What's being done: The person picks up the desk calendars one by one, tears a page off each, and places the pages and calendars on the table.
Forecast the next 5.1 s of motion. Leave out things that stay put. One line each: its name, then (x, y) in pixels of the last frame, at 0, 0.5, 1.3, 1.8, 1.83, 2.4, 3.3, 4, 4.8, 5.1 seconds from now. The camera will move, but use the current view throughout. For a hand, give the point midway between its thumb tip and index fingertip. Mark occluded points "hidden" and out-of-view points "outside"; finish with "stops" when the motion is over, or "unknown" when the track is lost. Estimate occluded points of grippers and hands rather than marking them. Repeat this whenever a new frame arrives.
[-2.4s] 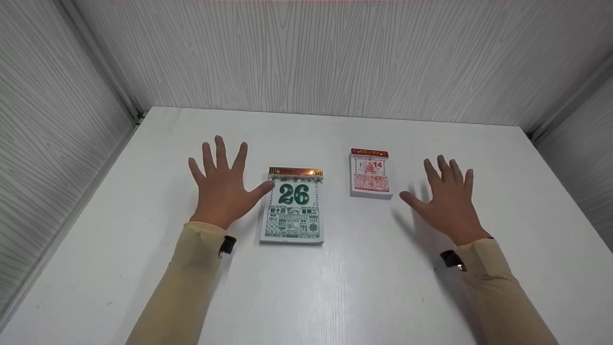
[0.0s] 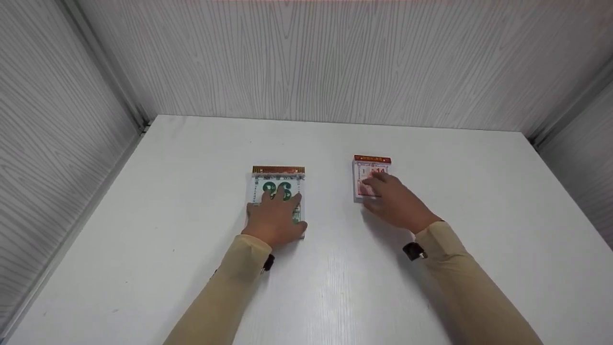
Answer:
large green tear-off calendar: (277, 202) (277, 202) (276, 202) (276, 202) (276, 203) (276, 201) (299, 206) (316, 213) stops
small red tear-off calendar: (372, 179) (377, 186) (383, 207) (397, 205) (398, 205) (399, 205) (409, 208) stops
green calendar page numbered 26: (277, 204) (277, 204) (276, 204) (276, 204) (276, 205) (276, 204) (299, 208) (316, 216) stops
left hand: (299, 204) (300, 205) (299, 205) (299, 204) (298, 204) (245, 193) (278, 208) (292, 211) (294, 215) (285, 188)
right hand: (361, 190) (360, 202) (358, 212) (372, 214) (373, 214) (374, 213) (386, 216) (360, 205) (333, 210) (333, 207)

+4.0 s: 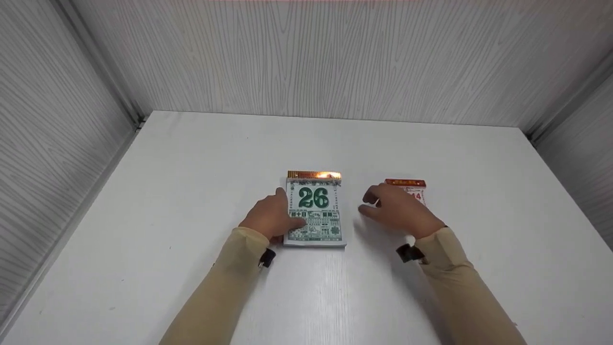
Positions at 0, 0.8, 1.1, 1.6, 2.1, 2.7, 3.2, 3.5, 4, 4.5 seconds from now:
large green tear-off calendar: (314, 209) (314, 209) (315, 210) (312, 221) (316, 223) (322, 219) (323, 219) (322, 222) stops
green calendar page numbered 26: (314, 212) (314, 212) (315, 213) (313, 224) (317, 227) (321, 223) (322, 224) (322, 227) stops
left hand: (290, 207) (291, 211) (283, 184) (280, 187) (289, 179) (306, 175) (309, 178) (312, 183) (310, 187) (307, 179)
right hand: (358, 201) (331, 206) (331, 203) (331, 209) (335, 213) (345, 178) (342, 181) (341, 181) (339, 184) (339, 171)

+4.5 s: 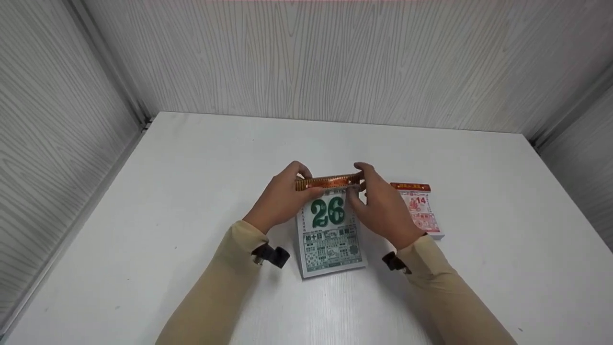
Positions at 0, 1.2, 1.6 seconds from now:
large green tear-off calendar: (329, 226) (342, 199) (339, 196)
green calendar page numbered 26: (329, 231) (341, 203) (338, 201)
left hand: (314, 181) (315, 166) (316, 168)
right hand: (345, 174) (361, 160) (362, 158)

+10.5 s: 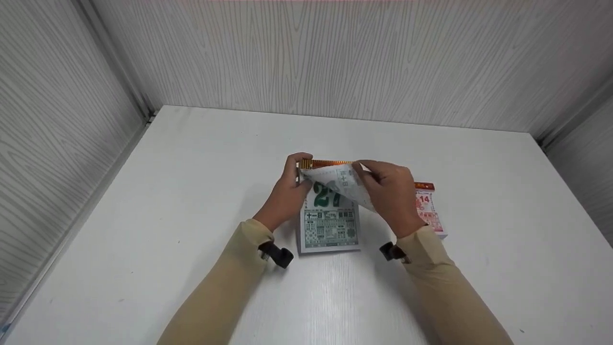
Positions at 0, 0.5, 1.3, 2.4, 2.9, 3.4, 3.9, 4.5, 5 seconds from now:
green calendar page numbered 26: (345, 181) (347, 182) (349, 183) (351, 182) (352, 181) (353, 179) (354, 179) (363, 175) (367, 173)
right hand: (350, 162) (354, 159) (359, 159) (359, 159) (363, 156) (365, 153) (367, 154) (380, 147) (386, 143)

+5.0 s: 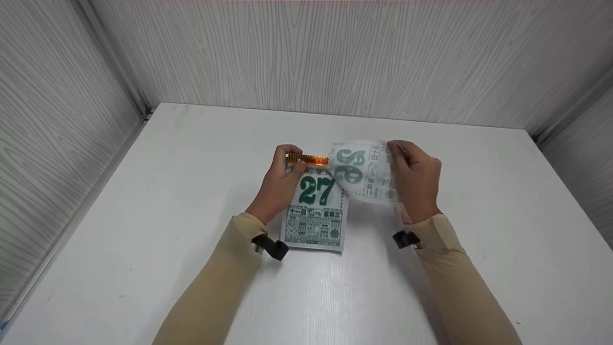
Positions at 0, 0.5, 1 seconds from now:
large green tear-off calendar: (316, 203) (316, 203) (306, 195)
green calendar page numbered 26: (365, 170) (371, 169) (402, 160)
right hand: (383, 140) (395, 137) (427, 130)

